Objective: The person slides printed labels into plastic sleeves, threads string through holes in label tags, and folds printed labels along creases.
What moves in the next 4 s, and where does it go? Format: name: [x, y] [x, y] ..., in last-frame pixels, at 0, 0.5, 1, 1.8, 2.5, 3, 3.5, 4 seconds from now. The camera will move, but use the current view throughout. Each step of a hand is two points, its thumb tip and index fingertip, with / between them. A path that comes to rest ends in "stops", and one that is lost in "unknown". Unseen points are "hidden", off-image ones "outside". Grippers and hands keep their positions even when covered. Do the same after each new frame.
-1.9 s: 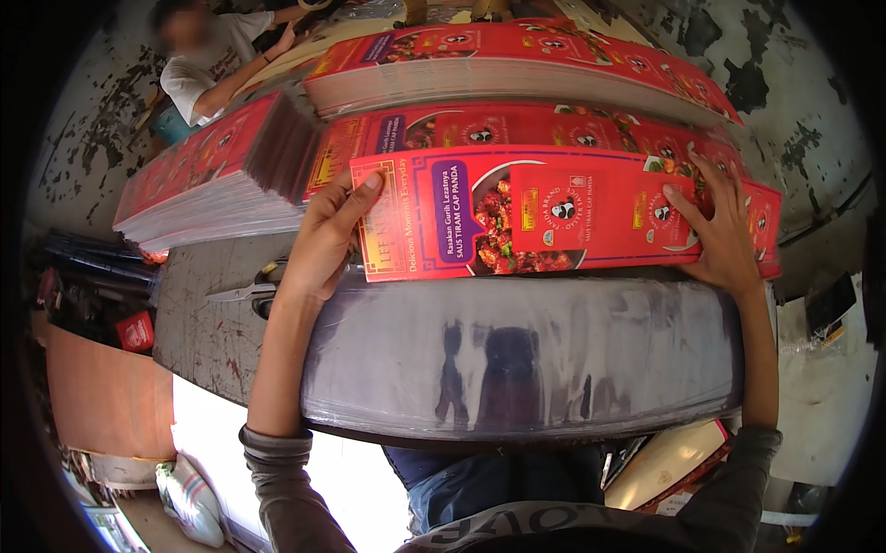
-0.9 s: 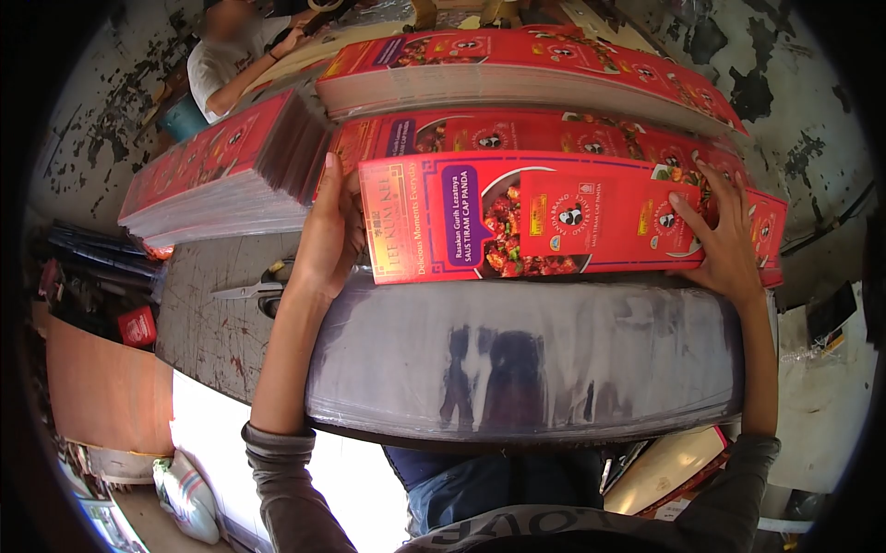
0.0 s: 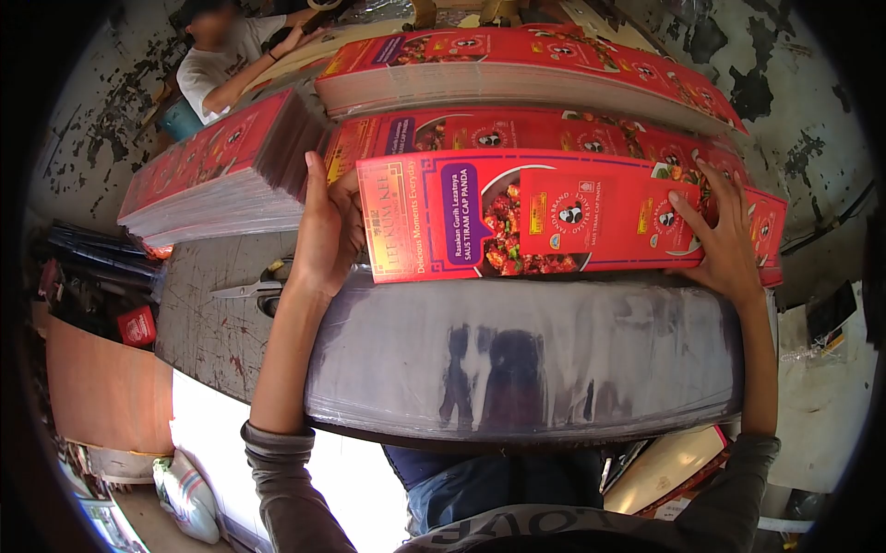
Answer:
red printed sauce label: [615, 214] [613, 214] [613, 214] [617, 212] [612, 212] [611, 213] [609, 214] [593, 213]
left hand: [308, 152]/[399, 171] [308, 152]/[400, 167] [311, 150]/[401, 166] [366, 167]/[394, 172] [355, 161]/[383, 162] stops
right hand: [677, 269]/[672, 193] [677, 269]/[672, 193] [678, 268]/[672, 193] [674, 268]/[669, 195] [666, 283]/[664, 199] stops

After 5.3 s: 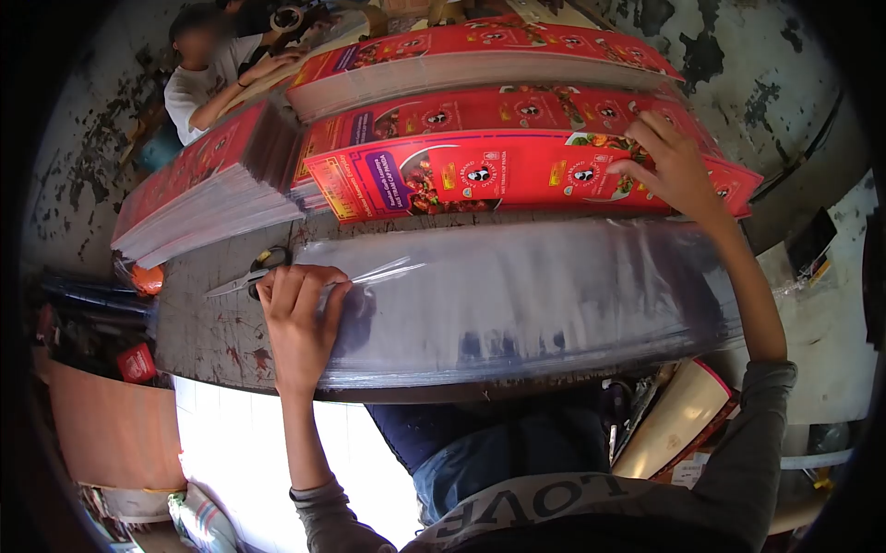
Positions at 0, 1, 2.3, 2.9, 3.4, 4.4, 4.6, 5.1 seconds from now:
red printed sauce label: [533, 171] [341, 191] [498, 201] [494, 209] [496, 242] [495, 252] [501, 263] [513, 294]
clear plastic sleeve: [540, 292] [530, 304] [511, 308] [507, 305] [509, 299] [523, 299] [540, 307] [545, 317]
left hand: [340, 286]/[335, 270] [302, 292]/[296, 293] [281, 284]/[267, 265] [279, 282]/[271, 266] [272, 273]/[270, 259] [324, 251]/[308, 228] [323, 252]/[306, 235] [326, 250]/[305, 255]
right hand: [614, 174]/[621, 126] [424, 155]/[460, 138] [582, 193]/[573, 145] [572, 202]/[566, 166] [567, 223]/[575, 194] [699, 230]/[705, 185] [705, 230]/[712, 190] [715, 228]/[722, 207]

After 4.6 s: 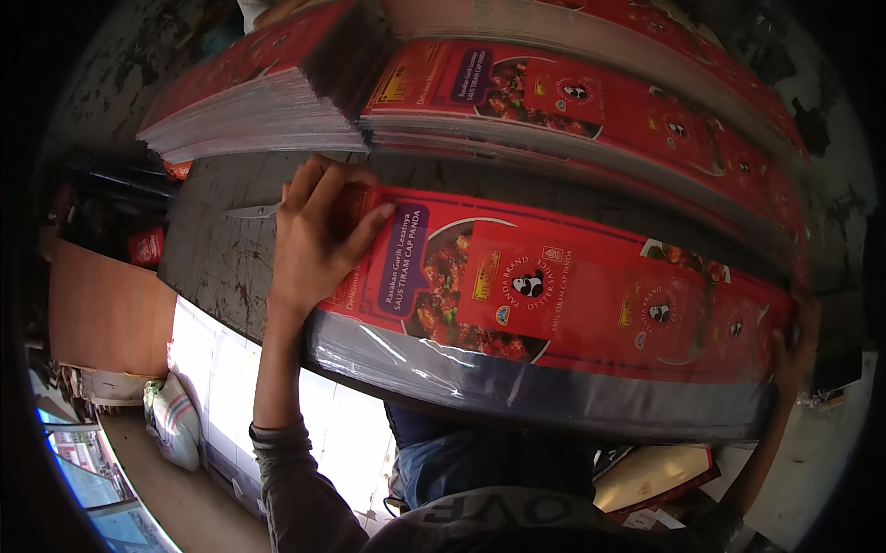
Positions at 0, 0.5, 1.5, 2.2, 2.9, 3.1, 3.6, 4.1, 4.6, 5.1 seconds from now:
red printed sauce label: [595, 294] [589, 328] [599, 329] [595, 331] [589, 332] [587, 328] [591, 334] [598, 345] stops
clear plastic sleeve: [588, 324] [585, 337] [598, 333] [594, 333] [589, 333] [587, 328] [592, 332] [600, 342] stops
left hand: [387, 210]/[369, 182] [391, 208]/[362, 207] [382, 263]/[357, 214] [398, 270]/[349, 212] [381, 236]/[356, 218] [373, 229]/[352, 218] [362, 213]/[343, 209] [360, 224]/[343, 220] [361, 221]/[342, 218] [361, 213]/[344, 215]
right hand: [775, 330]/[796, 294] [780, 327]/[793, 310] [770, 331]/[791, 320] [764, 325]/[790, 327] [772, 321]/[787, 324] [776, 320]/[787, 322] [778, 314]/[788, 317] [778, 318]/[788, 322] [779, 311]/[788, 318] [778, 307]/[783, 312]

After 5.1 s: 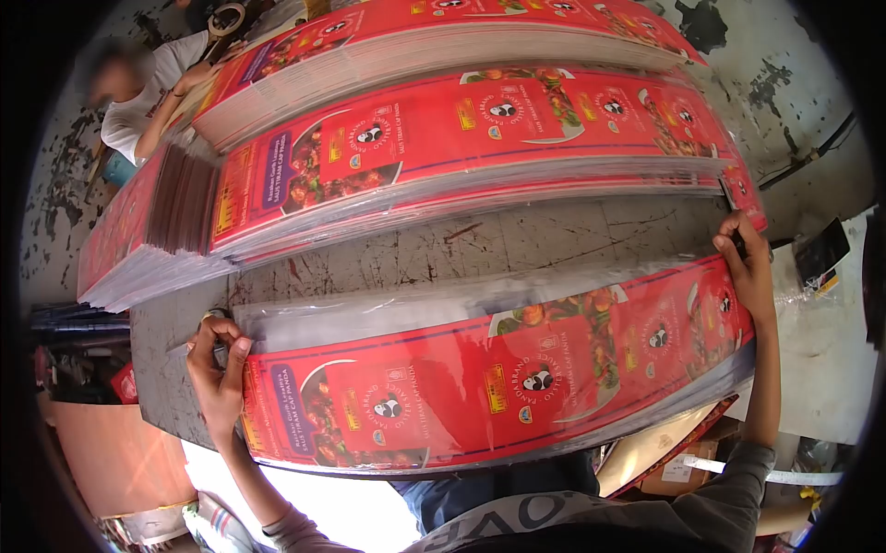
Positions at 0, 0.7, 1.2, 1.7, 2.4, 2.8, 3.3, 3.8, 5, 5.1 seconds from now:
red printed sauce label: [471, 390] [472, 415] [479, 471] [478, 398] [532, 89] [479, 138] [472, 115] [419, 113] stops
clear plastic sleeve: [471, 387] [472, 412] [479, 469] [478, 395] [532, 89] [479, 138] [472, 115] [419, 113] stops
left hand: [244, 337]/[233, 342] [213, 384]/[197, 384] [179, 453]/[121, 411] [172, 472]/[195, 413] [132, 280]/[154, 234] [201, 241]/[185, 201] [310, 216]/[293, 166] [290, 221]/[283, 174] [292, 225]/[277, 180] [293, 225]/[278, 182]
right hand: [718, 237]/[726, 241] [764, 261]/[778, 260] [811, 271]/[810, 285] [738, 214]/[744, 234] [778, 78]/[783, 84] [653, 193]/[657, 128] [633, 158]/[650, 106] [691, 122]/[691, 100] [763, 129]/[758, 120] [781, 146]/[776, 138]

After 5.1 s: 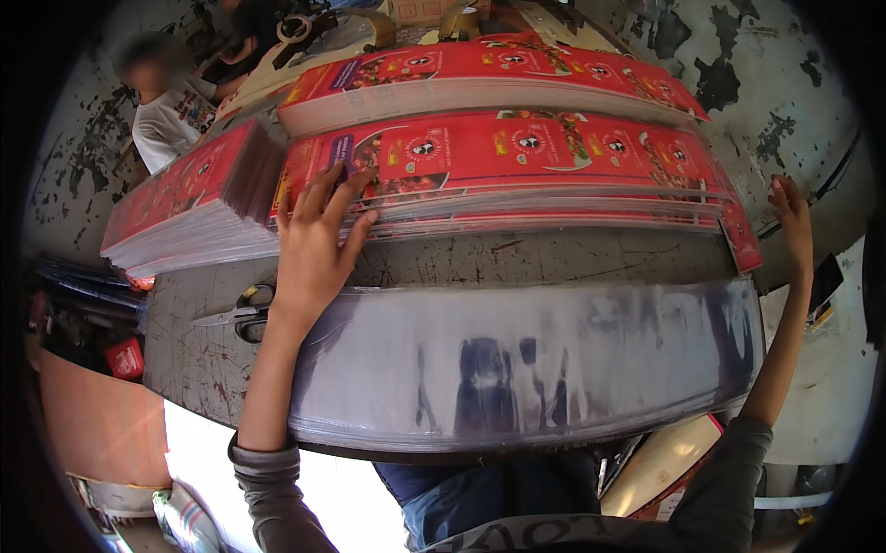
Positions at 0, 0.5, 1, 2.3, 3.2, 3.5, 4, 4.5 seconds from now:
right hand: [771, 186]/[768, 180] [778, 284]/[782, 279] [799, 295]/[811, 288] [809, 305]/[821, 284] [807, 311]/[821, 285] [806, 307]/[821, 281] [807, 300]/[821, 273] [808, 307]/[820, 278]

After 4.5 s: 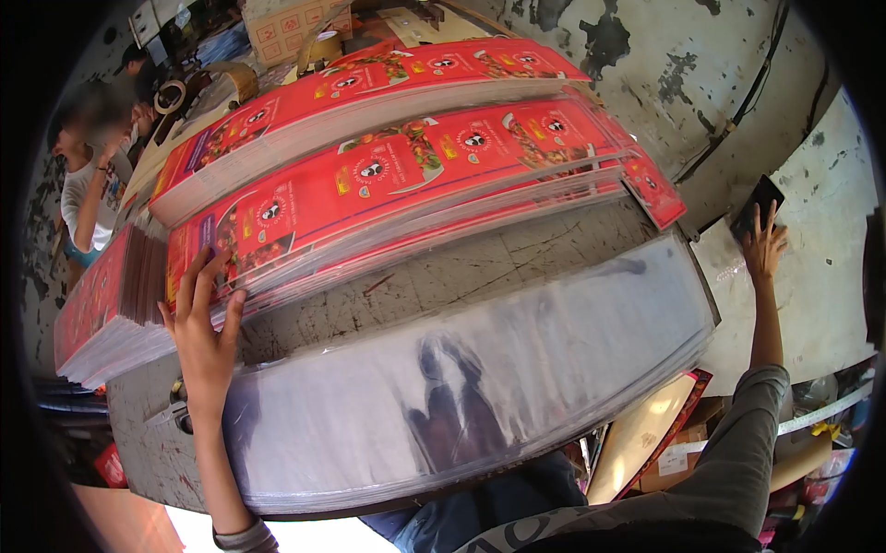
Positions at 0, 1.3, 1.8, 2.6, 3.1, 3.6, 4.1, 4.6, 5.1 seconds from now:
right hand: [752, 235]/[758, 204] [753, 236]/[751, 197] [751, 229]/[748, 192] [754, 232]/[752, 194] [754, 229]/[751, 192] [751, 218]/[758, 183] [514, 220]/[501, 188] [476, 200]/[465, 152] unknown

